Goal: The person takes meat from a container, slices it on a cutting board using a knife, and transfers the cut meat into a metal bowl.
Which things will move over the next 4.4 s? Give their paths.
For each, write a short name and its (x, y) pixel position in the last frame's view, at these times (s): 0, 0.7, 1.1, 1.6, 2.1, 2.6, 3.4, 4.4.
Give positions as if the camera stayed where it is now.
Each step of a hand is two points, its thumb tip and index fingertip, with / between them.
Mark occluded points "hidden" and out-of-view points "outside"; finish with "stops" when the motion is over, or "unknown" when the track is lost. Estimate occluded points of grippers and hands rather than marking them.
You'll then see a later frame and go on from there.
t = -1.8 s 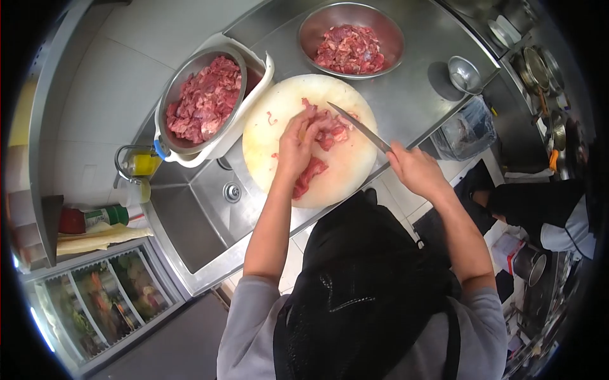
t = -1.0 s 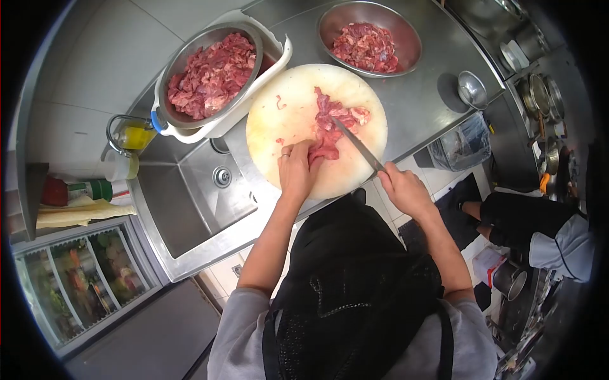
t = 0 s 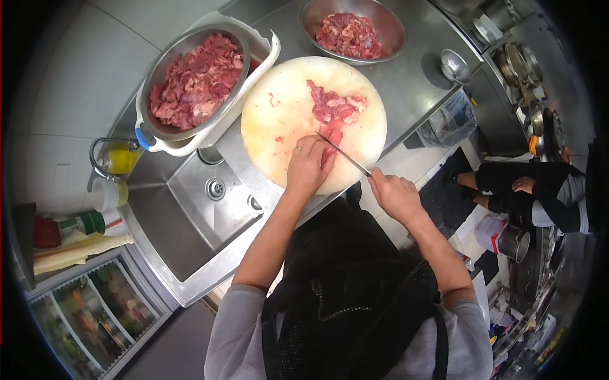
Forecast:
knife with yellow handle: (360, 167) (329, 141) (344, 154) (367, 172) (348, 176) (345, 172) (317, 156) (396, 122)
strip of raw meat: (329, 147) (325, 145) (326, 150) (320, 153) (317, 160) (309, 161) (312, 164) (300, 140)
left hand: (332, 155)/(327, 146) (327, 151)/(325, 144) (328, 150)/(326, 145) (320, 169)/(312, 156) (321, 165)/(318, 158) (315, 162)/(308, 153) (316, 166)/(313, 158) (283, 128)/(286, 123)
right hand: (372, 181)/(379, 180) (350, 158)/(350, 154) (363, 172)/(367, 168) (384, 187)/(391, 185) (362, 189)/(369, 187) (360, 186)/(368, 186) (333, 170)/(338, 167) (407, 142)/(414, 142)

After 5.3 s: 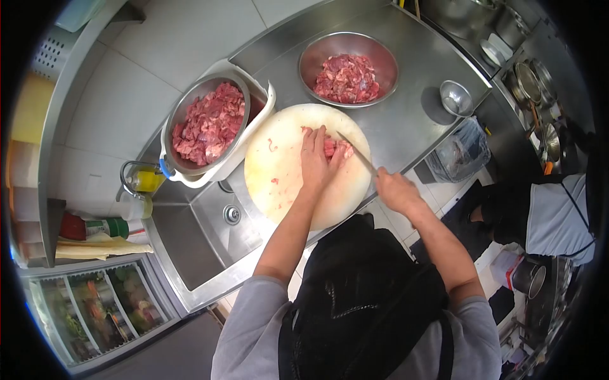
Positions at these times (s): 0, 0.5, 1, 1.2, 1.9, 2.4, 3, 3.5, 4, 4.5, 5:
knife with yellow handle: (368, 165) (325, 162) (394, 133) (416, 142) (421, 152) (412, 161) (401, 176) (401, 176) (389, 177) (393, 175) (382, 172)
pile of sliced raw meat: (331, 147) (308, 152) (307, 74) (353, 68) (352, 67) hidden hidden hidden hidden hidden hidden
handful of raw meat: hidden hidden hidden hidden hidden (212, 139) (180, 125) (308, 165) (305, 163) (307, 162) (311, 160)
left hand: (346, 151)/(322, 126) (294, 136)/(295, 139) (291, 59)/(301, 68) (344, 59)/(334, 48) (350, 81)/(349, 63) (233, 147)/(216, 129) (181, 113)/(181, 113) (288, 162)/(279, 164) (296, 160)/(289, 152) (297, 157)/(295, 159) (307, 145)/(301, 140)
right hand: (380, 177)/(386, 174) (337, 172)/(342, 170) (400, 146)/(403, 151) (421, 157)/(422, 163) (423, 165)/(428, 175) (414, 175)/(418, 183) (402, 190)/(409, 200) (402, 192)/(408, 200) (392, 192)/(400, 198) (397, 189)/(404, 196) (389, 188)/(398, 194)

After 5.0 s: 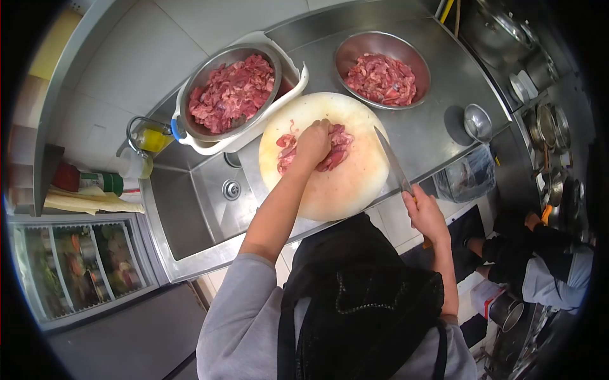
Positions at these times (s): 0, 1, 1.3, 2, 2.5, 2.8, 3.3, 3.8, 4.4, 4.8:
knife with yellow handle: (401, 177) (390, 161) (391, 166) (377, 166) (374, 168) (362, 169) (345, 154) (366, 179) (379, 191) (378, 171)
left hand: (329, 134)/(324, 127) (324, 171)/(321, 164) (331, 146)/(328, 139) (336, 164)/(327, 139) (333, 165)/(332, 150) (336, 164)/(331, 151) (336, 160)/(335, 149) (338, 163)/(336, 155) (337, 161)/(328, 152) (329, 169)/(327, 161)
right hand: (405, 194)/(411, 201) (397, 174)/(403, 177) (399, 182)/(406, 186) (386, 182)/(392, 184) (381, 181)/(388, 183) (373, 182)/(381, 184) (362, 171)/(364, 170) (381, 195)/(384, 193) (391, 210)/(399, 209) (387, 184)/(394, 185)

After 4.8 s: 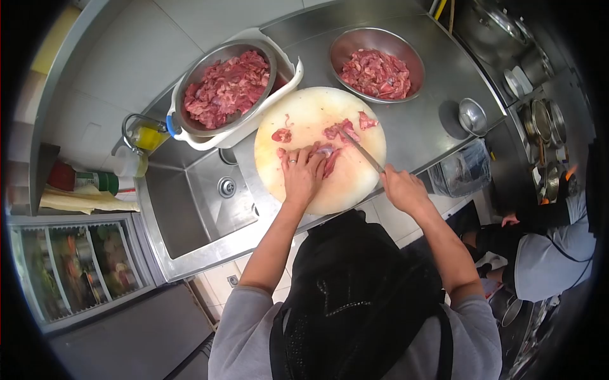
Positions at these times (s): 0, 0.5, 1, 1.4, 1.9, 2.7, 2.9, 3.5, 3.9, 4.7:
knife with yellow handle: (374, 163) (353, 178) (350, 176) (341, 164) (359, 182) (348, 171) (352, 170) (347, 190) (341, 195) (343, 194)
left hand: (325, 162)/(322, 153) (325, 172)/(316, 152) (324, 166)/(318, 151) (324, 161)/(319, 148) (325, 162)/(321, 152) (324, 183)/(315, 166) (321, 187)/(310, 166) (316, 183)/(306, 166) (315, 185)/(312, 174) (314, 182)/(311, 169)
right hand: (383, 176)/(390, 177) (365, 191)/(373, 192) (361, 190)/(366, 189) (358, 179)/(357, 177) (373, 197)/(378, 197) (360, 181)/(368, 183) (362, 180)/(370, 182) (358, 206)/(367, 204) (355, 210)/(361, 210) (356, 209)/(360, 208)

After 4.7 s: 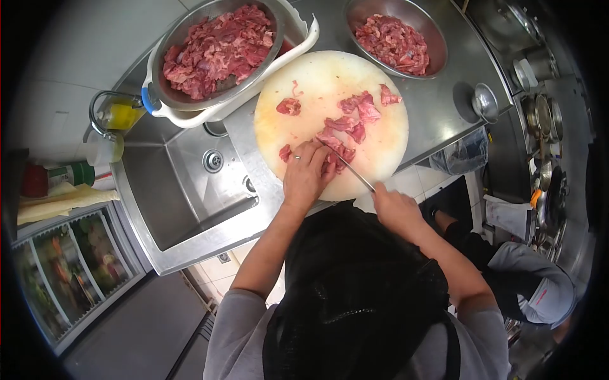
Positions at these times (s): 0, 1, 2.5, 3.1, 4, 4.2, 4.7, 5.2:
knife with yellow handle: (362, 179) (365, 177) (359, 184) (347, 188) (370, 160) (414, 145) (374, 153) (365, 129)
handful of raw meat: (343, 134) (347, 131) (345, 130) (342, 128) (337, 128) (346, 122) (353, 119) (339, 106)
left hand: (330, 164)/(329, 150) (326, 172)/(317, 160) (314, 163)/(310, 154) (299, 172)/(291, 162) (307, 170)/(294, 150) (314, 133)/(298, 98) (370, 122)/(352, 96) (335, 79)/(323, 76)
right hand: (377, 196)/(380, 195) (380, 196)/(386, 193) (375, 203)/(382, 203) (363, 203)/(368, 200) (376, 183)/(384, 183) (413, 163)/(420, 165) (384, 169)/(385, 167) (376, 150)/(378, 146)

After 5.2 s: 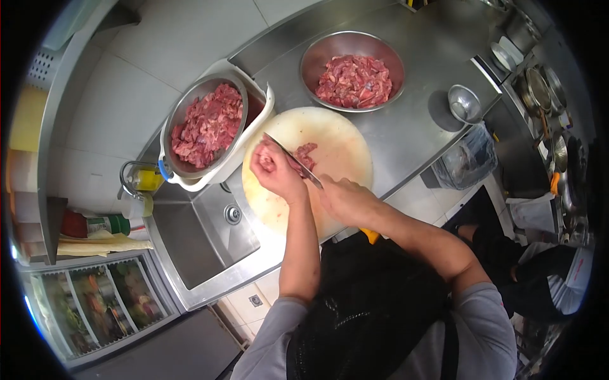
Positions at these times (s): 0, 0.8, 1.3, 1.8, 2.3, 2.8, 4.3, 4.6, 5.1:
knife with yellow handle: (310, 176) (442, 137) (407, 150) (422, 162) (394, 172) (382, 186) (388, 202) (379, 215) (384, 224)
handful of raw meat: (285, 161) (355, 80) stops
handful of raw meat: hidden hidden hidden hidden (210, 110) (190, 108) (299, 179) (302, 180) (306, 187)
left hand: (271, 143)/(265, 142) (369, 93)/(358, 72) (314, 181)/(316, 171) (298, 92)/(295, 74) (232, 120)/(213, 97) (192, 102)/(194, 99) (285, 186)/(284, 164) (299, 194)/(300, 173) (301, 203)/(314, 178)
right hand: (321, 191)/(328, 187) (442, 148)/(443, 156) (409, 164)/(411, 169) (422, 174)/(424, 182) (391, 186)/(400, 197) (378, 195)/(384, 202) (387, 219)/(394, 226) (379, 230)/(383, 225) (383, 242)/(388, 235)

